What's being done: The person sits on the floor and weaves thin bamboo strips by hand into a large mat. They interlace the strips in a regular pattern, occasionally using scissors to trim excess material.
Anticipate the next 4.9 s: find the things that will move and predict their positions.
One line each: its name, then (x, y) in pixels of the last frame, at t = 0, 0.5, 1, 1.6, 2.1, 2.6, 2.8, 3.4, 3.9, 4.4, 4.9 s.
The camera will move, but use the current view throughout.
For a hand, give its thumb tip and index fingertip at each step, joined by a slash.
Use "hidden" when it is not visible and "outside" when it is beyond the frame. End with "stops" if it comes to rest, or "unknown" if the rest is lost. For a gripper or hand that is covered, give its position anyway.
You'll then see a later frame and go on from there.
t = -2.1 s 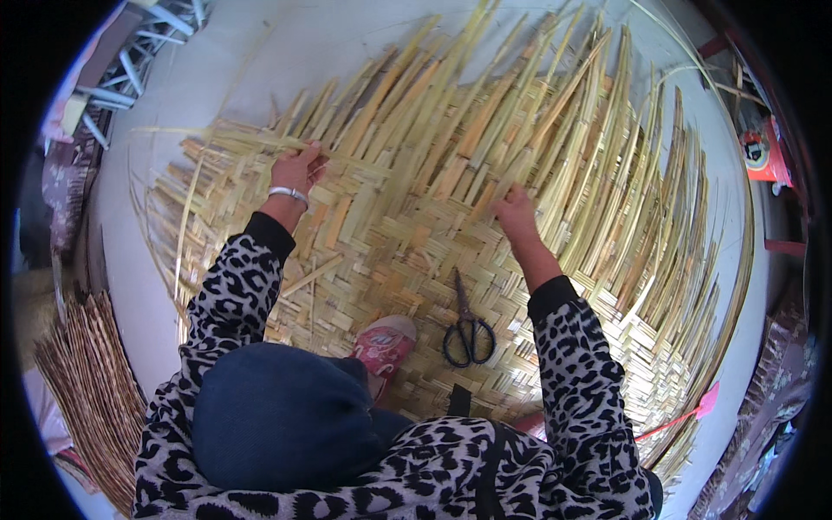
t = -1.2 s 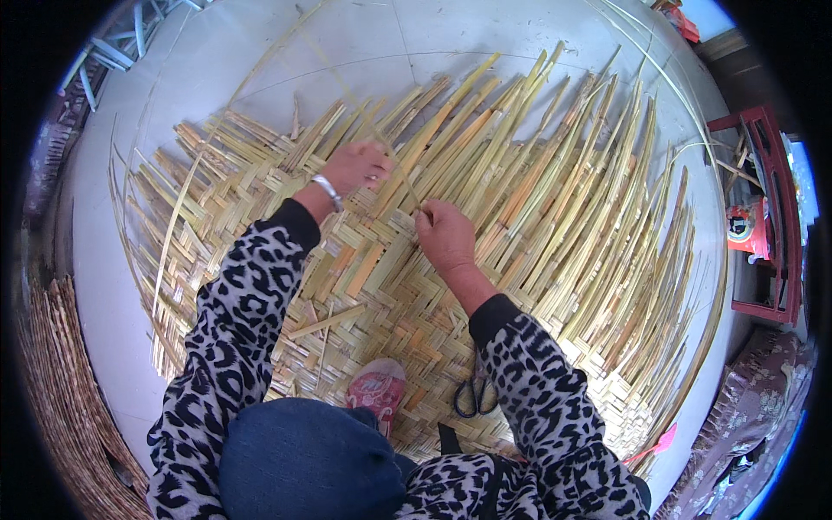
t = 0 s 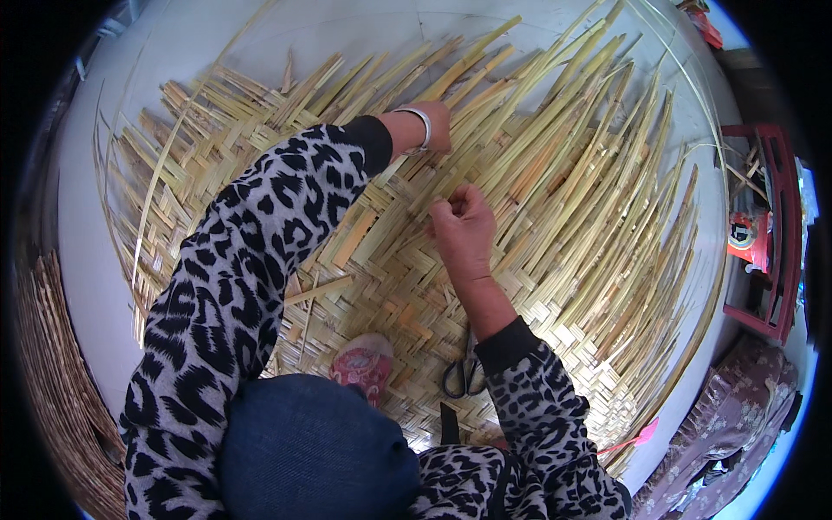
thin pale bamboo strip: (510, 114) (483, 131) (477, 129) (496, 129) (493, 122) (469, 106) (355, 95) (310, 123) stops
left hand: (444, 150)/(436, 137) (399, 170)/(392, 165) (426, 132)/(421, 131) (437, 124)/(425, 112) (442, 142)/(425, 124) (438, 143)/(431, 128) (401, 128)/(402, 120) (351, 173)/(351, 156) (357, 214)/(360, 196) (344, 220)/(347, 201) (350, 228)/(353, 211)
right hand: (437, 200)/(445, 203) (440, 194)/(446, 195) (438, 193)/(447, 197) (440, 200)/(447, 202) (439, 193)/(447, 198) (424, 183)/(429, 173) (427, 183)/(427, 172) (432, 171)/(434, 154) (415, 153)/(423, 156) (428, 159)/(435, 167) (406, 154)/(413, 165)

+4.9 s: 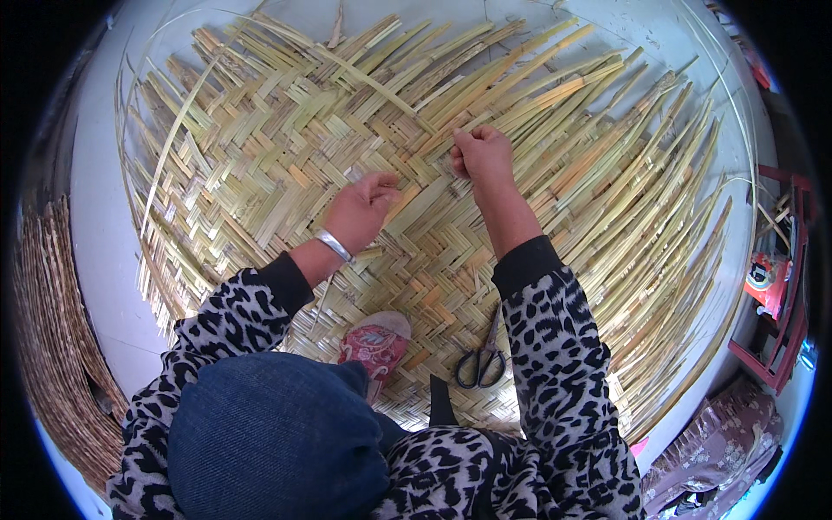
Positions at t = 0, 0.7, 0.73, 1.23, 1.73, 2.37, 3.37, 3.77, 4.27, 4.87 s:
thin pale bamboo strip: (368, 81) (368, 81) (368, 81) (368, 81) (368, 81) (357, 61) (525, 28) (528, 21) (464, 16) (310, 36)
left hand: (386, 198)/(391, 180) (383, 197)/(389, 176) (384, 197)/(389, 176) (393, 180)/(389, 161) (385, 149)/(381, 143) (346, 38)/(369, 54) (442, 104)/(420, 80) (441, 102)/(417, 80) (423, 69)/(429, 62) (345, 66)/(350, 59)
right hand: (456, 129)/(461, 142) (428, 145)/(435, 148) (429, 146)/(438, 148) (442, 141)/(453, 147) (454, 168)/(455, 153) (420, 118)/(426, 116) (438, 117)/(446, 124) (441, 122)/(447, 126) (428, 124)/(431, 113) (422, 128)/(419, 122)

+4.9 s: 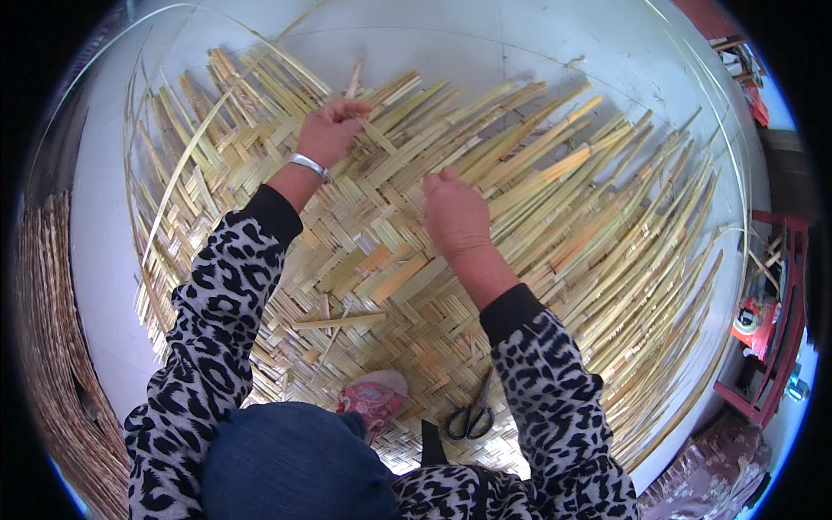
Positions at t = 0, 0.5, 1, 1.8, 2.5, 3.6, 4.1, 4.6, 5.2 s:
thin pale bamboo strip: (331, 94) (359, 86) (439, 58) (459, 53) (462, 52) (376, 84) (327, 75) (303, 89) (303, 89)
left hand: (360, 120)/(366, 112) (353, 92)/(359, 88) (400, 113)/(398, 101) (390, 112)/(391, 108) (384, 101)/(377, 105) (381, 92)/(384, 90) (354, 103)/(353, 101) (338, 145)/(337, 115) (358, 178)/(359, 153)
right hand: (433, 197)/(430, 189) (385, 134)/(387, 134) (394, 136)/(400, 140) (396, 128)/(401, 129) (396, 130)/(399, 136) (399, 139)/(397, 133) (398, 145)/(392, 142) (385, 173)/(375, 151) (386, 187)/(381, 165)

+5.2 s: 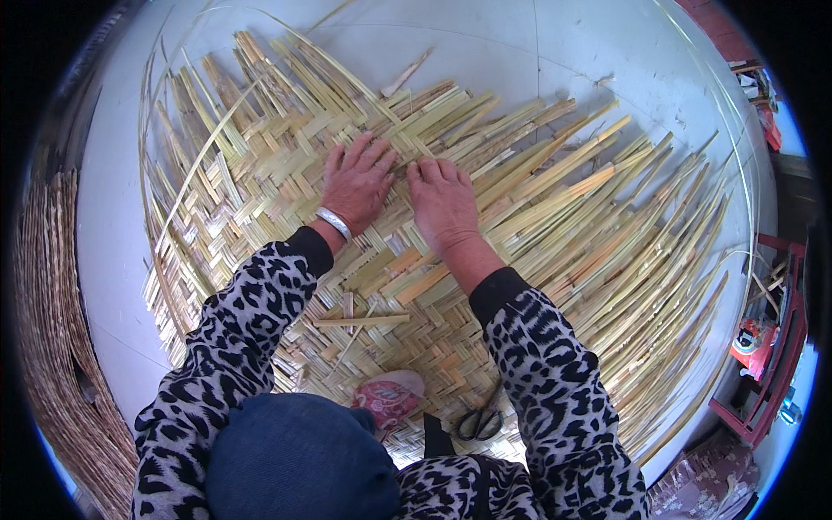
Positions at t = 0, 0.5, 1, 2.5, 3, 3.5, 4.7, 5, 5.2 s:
long tapered bamboo strip: (216, 130) (216, 130) (185, 188) outside (642, 494) (637, 449) (639, 397) (643, 409) (641, 403)
left hand: (390, 178)/(393, 153) (389, 179)/(395, 155) (230, 169)/(205, 154) (632, 519)/(640, 519) (591, 316)/(609, 323) (591, 256)/(605, 252) (589, 312)/(580, 292) (600, 318)/(585, 289) (638, 298)/(619, 305)
right hand: (418, 190)/(415, 167) (445, 354)/(440, 329) (468, 400)/(464, 379) (445, 436)/(439, 415) (617, 396)/(604, 377) (625, 402)/(623, 399) (617, 334)/(608, 332) (623, 348)/(613, 344) (618, 345)/(609, 343)

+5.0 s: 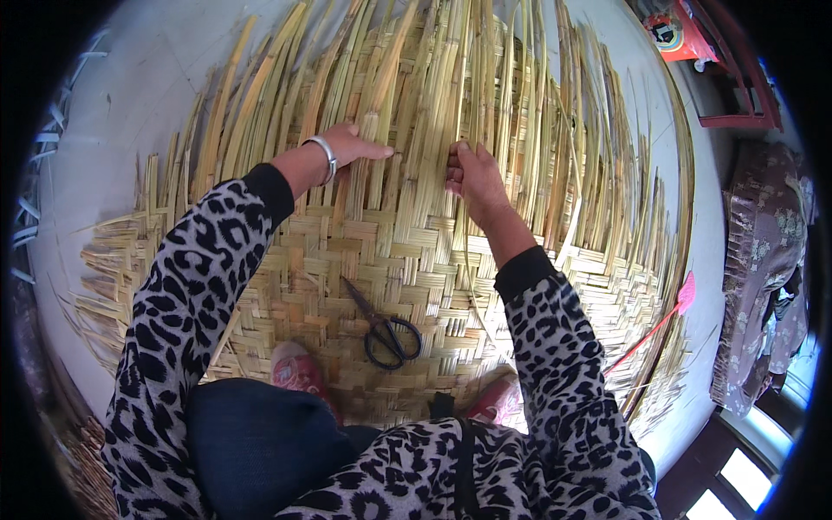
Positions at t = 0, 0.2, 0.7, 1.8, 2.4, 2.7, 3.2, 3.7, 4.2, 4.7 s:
long tapered bamboo strip: (459, 169) (460, 170) (451, 161) (414, 203) (334, 181) (344, 184) (415, 197) (407, 203) (322, 195) (342, 183)
left hand: (391, 147)/(365, 143) (366, 94)/(387, 118) (413, 89)/(419, 98) (280, 190)/(285, 205) (354, 194)/(342, 181) (350, 194)/(337, 187) (341, 189)/(323, 188) (331, 196)/(311, 197) (261, 172)/(252, 175) (270, 164)/(264, 158)
right hand: (458, 142)/(448, 150) (459, 146)/(451, 154) (432, 169)/(424, 173) (454, 207)/(455, 206) (463, 197)/(472, 203) (460, 199)/(470, 196) (452, 200)/(461, 198) (454, 206)/(456, 202) (324, 201)/(333, 194) (336, 186)/(349, 186)

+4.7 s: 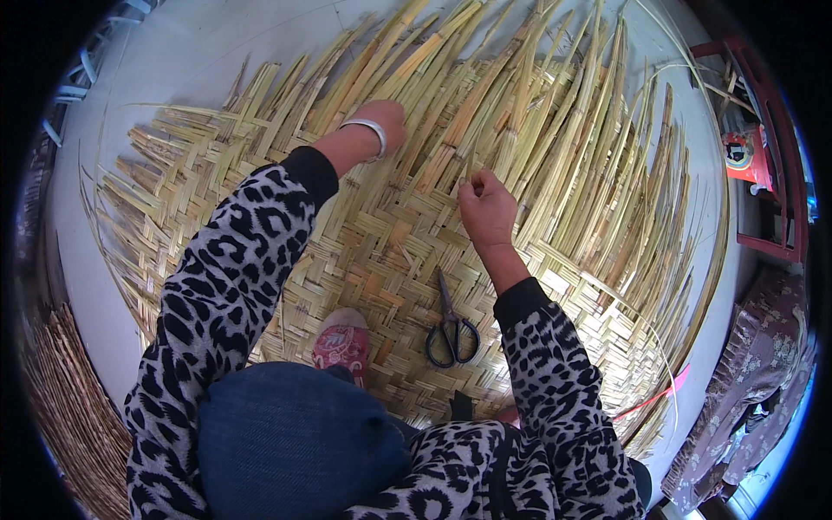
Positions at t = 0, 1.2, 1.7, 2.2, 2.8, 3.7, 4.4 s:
long tapered bamboo strip: (468, 182) (473, 171) (396, 124) (380, 157) (402, 131) (372, 124) (322, 130)
left hand: (398, 131)/(391, 123) (471, 153)/(455, 135) (373, 93)/(375, 84) (322, 130)/(327, 124) (388, 100)/(379, 91) (371, 101)/(377, 98) (268, 112)/(273, 104)
right hand: (463, 183)/(472, 188) (462, 186)/(467, 183) (460, 190)/(461, 183) (416, 171)/(419, 165) (387, 139)/(400, 144) (382, 150)/(388, 144) (347, 141)/(349, 134)

